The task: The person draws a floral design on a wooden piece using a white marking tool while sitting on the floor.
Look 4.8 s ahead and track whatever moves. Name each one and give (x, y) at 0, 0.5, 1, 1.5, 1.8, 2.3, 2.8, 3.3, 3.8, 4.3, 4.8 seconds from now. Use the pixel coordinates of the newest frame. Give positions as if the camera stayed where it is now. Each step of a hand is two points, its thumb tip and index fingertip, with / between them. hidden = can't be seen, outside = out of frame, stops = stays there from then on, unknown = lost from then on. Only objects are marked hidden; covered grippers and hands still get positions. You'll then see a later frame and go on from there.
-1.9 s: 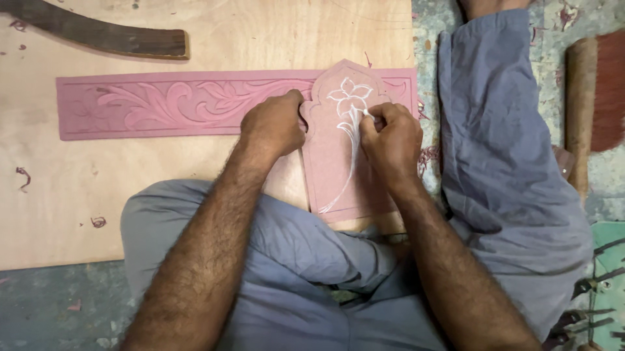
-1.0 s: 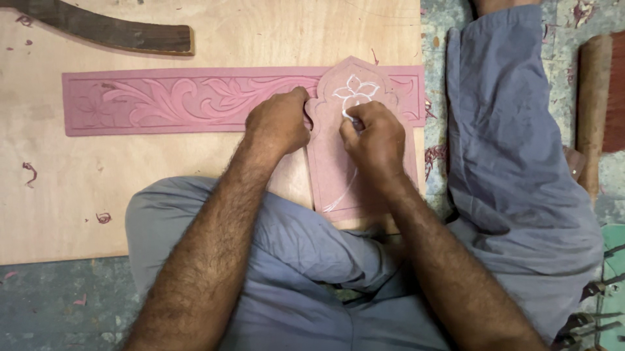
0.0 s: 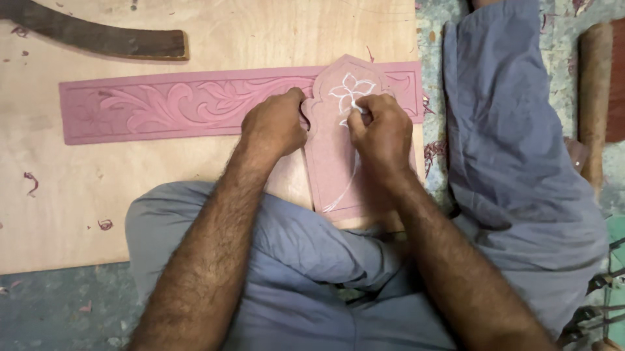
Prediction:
small white chalk stick: (357, 107) (345, 104) (346, 116) (349, 99) (361, 100) (347, 116) (359, 104) (387, 90) (361, 102) (371, 106) (378, 102)
right hand: (356, 111)/(360, 105) (342, 107)/(346, 100) (346, 120)/(348, 111) (347, 102)/(351, 97) (361, 105)/(364, 99) (346, 120)/(348, 111) (360, 107)/(361, 100) (389, 95)/(391, 89) (360, 106)/(361, 97) (372, 112)/(376, 105) (378, 106)/(381, 101)

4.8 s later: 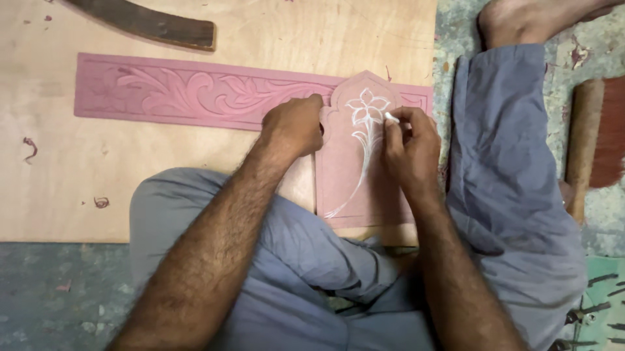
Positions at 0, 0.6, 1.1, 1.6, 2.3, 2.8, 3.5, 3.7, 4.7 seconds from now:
small white chalk stick: (392, 118) (391, 190) (362, 189) (344, 149) (342, 138) (357, 156) (348, 207) (347, 178) (341, 154)
left hand: (312, 132)/(310, 112) (312, 125)/(314, 106) (314, 120)/(320, 103) (315, 119)/(318, 100) (315, 124)/(317, 97) stops
right hand: (392, 122)/(395, 117) (390, 191)/(393, 187) (362, 191)/(371, 190) (345, 154)/(347, 146) (346, 140)/(347, 132) (360, 159)/(360, 153) (349, 211)/(354, 204) (346, 180)/(351, 176) (347, 159)/(345, 149)

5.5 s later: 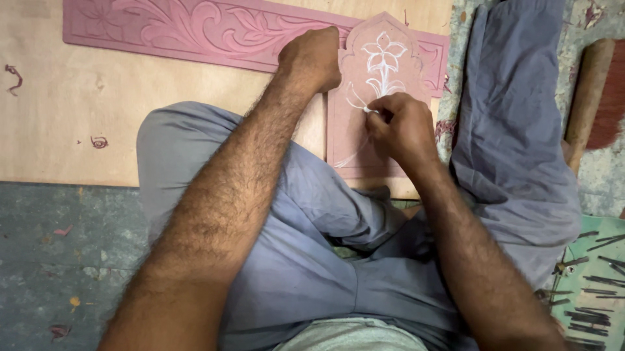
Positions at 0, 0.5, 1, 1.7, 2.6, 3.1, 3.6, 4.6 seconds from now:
small white chalk stick: (370, 110) (367, 111) (355, 114) (364, 119) (362, 128) (369, 127) (382, 124) (357, 161)
right hand: (374, 116)/(374, 108) (368, 116)/(370, 108) (358, 119)/(356, 111) (366, 124)/(366, 113) (364, 134)/(363, 123) (369, 134)/(371, 121) (380, 129)/(386, 119) (359, 166)/(365, 159)

